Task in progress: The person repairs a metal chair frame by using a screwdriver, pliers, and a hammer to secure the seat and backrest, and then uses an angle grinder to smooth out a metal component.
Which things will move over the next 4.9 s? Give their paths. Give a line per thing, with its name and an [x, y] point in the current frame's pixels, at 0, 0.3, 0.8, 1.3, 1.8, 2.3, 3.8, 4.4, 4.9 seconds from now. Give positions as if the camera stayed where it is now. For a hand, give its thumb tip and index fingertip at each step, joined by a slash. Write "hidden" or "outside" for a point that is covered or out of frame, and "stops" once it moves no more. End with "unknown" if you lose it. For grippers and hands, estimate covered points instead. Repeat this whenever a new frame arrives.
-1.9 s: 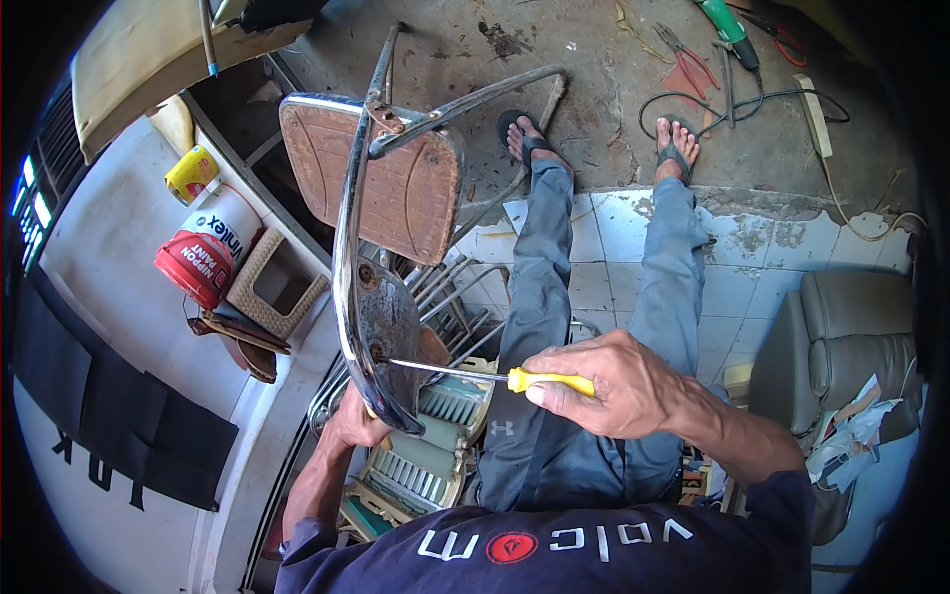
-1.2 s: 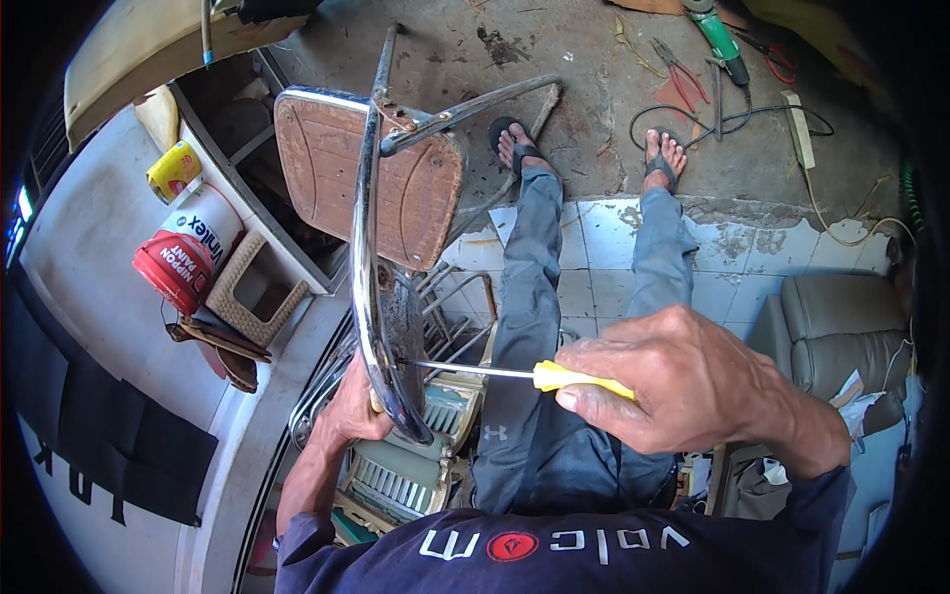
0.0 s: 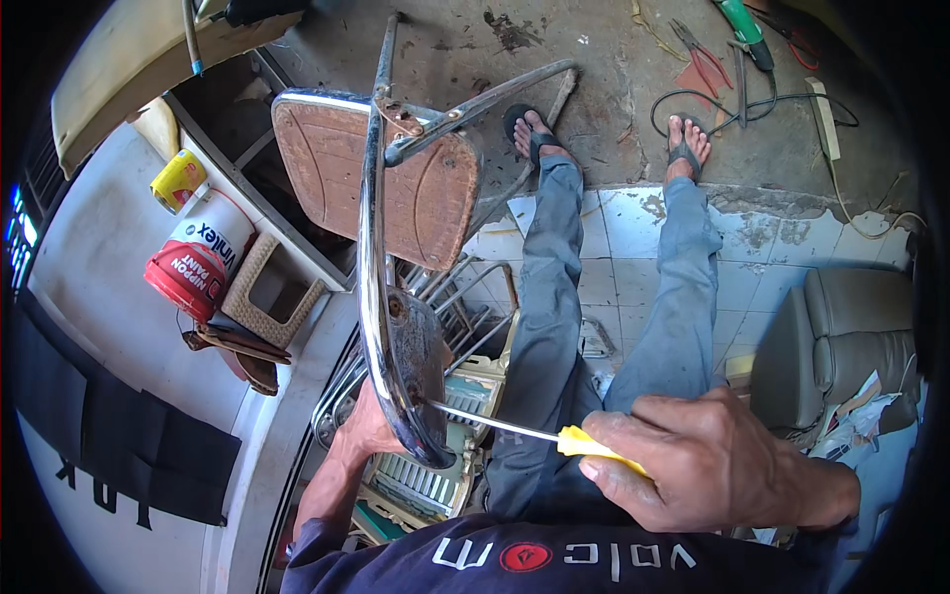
rusty metal folding chair: [382, 238] [381, 235] [394, 241] [368, 274] [358, 306] [365, 278] [417, 237] [510, 261] [484, 275]
yellow-handled screwdriver: [561, 440] [560, 405] [595, 378] [637, 339] [676, 305] [709, 242] [643, 112] stops
pincer pliers with pale yellow handles: hidden hidden [426, 409] [438, 433] [419, 401] [421, 342] [265, 422] [669, 423] [703, 337]
left hand: [436, 422]/[442, 371] [439, 421]/[444, 363] [444, 415]/[447, 352] [435, 458]/[433, 395] [397, 450]/[433, 396] [418, 356]/[413, 303] [436, 312]/[464, 317] [443, 316]/[429, 314] [372, 332]/[377, 324]
right hand: [599, 476]/[606, 436] [594, 422]/[590, 414] [579, 428]/[617, 409] [599, 407]/[640, 376] [619, 401]/[663, 384] [632, 322]/[674, 300] [469, 335]/[516, 312] [712, 384]/[747, 351] [758, 287]/[780, 238]

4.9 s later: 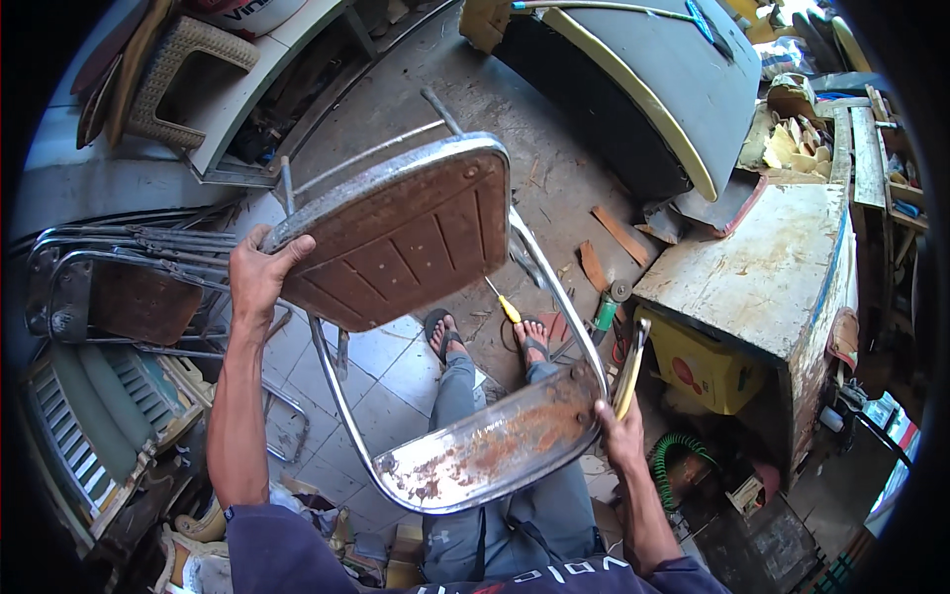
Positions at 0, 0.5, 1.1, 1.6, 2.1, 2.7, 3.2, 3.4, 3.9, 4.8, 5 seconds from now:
rusty metal folding chair: [423, 304] [405, 235] [420, 243] [439, 245] [440, 248] [440, 248] [440, 248] [440, 248] [442, 238] [449, 243] [449, 243]
pincer pliers with pale yellow handles: [631, 371] [559, 199] [562, 276] [558, 289] stops
green angle grinder: [607, 312] [607, 312] [607, 312] [605, 311] [579, 289] [586, 294] [577, 287] [555, 295] [553, 286] stops
left hand: [314, 243]/[293, 241] [343, 252]/[332, 256] [364, 279]/[353, 289] [422, 300]/[412, 293] [578, 332]/[562, 303] [580, 339]/[573, 306] [585, 318]/[575, 298] [556, 323]/[549, 304] [424, 303]/[424, 306] stops
right hand: [596, 401]/[606, 389] [547, 219]/[556, 218] [573, 298]/[585, 281] [605, 302]/[625, 301] [568, 293]/[583, 273] [589, 287]/[584, 282] [578, 272]/[579, 266] [557, 282]/[559, 272] [556, 277]/[558, 269] stops

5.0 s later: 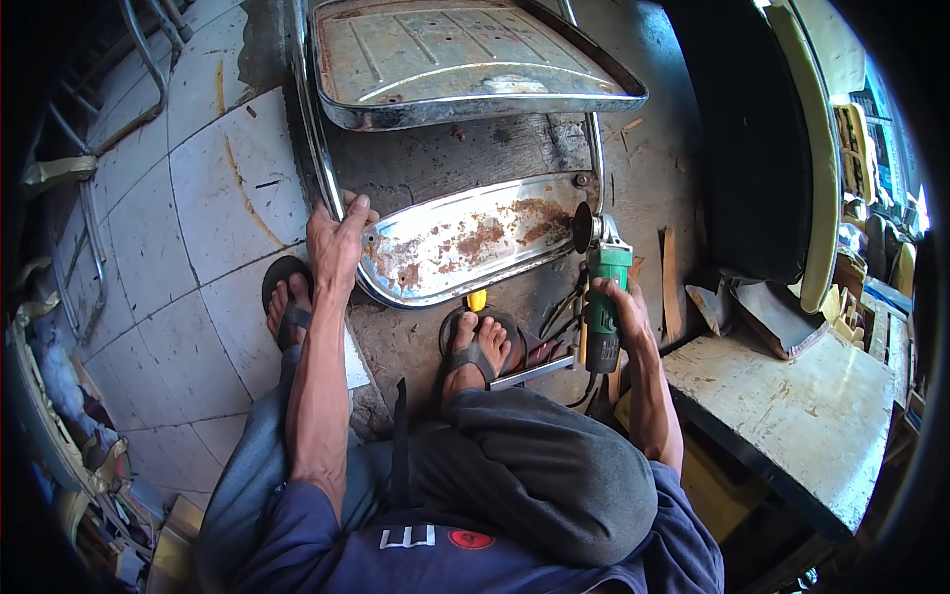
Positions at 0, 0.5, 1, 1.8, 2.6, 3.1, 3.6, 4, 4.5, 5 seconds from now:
rusty metal folding chair: [466, 122] [466, 120] [467, 124] [472, 139] stops

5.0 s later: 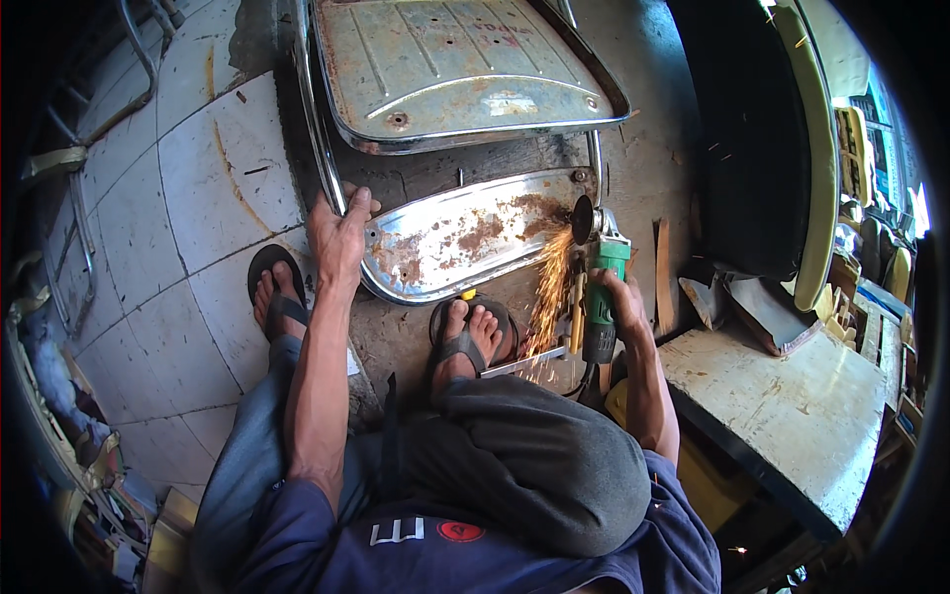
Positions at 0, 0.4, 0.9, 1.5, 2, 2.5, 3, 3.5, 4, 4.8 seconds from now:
green angle grinder: [604, 279] [605, 279] [606, 278] [605, 277] [605, 279] [606, 279] [619, 268] [612, 250] stops
right hand: [601, 274]/[595, 275] [602, 268]/[592, 274] [602, 271]/[596, 272] [602, 271]/[596, 272] [603, 272]/[594, 277] [602, 273]/[595, 278] [618, 260]/[611, 262] [608, 243]/[601, 249] stops

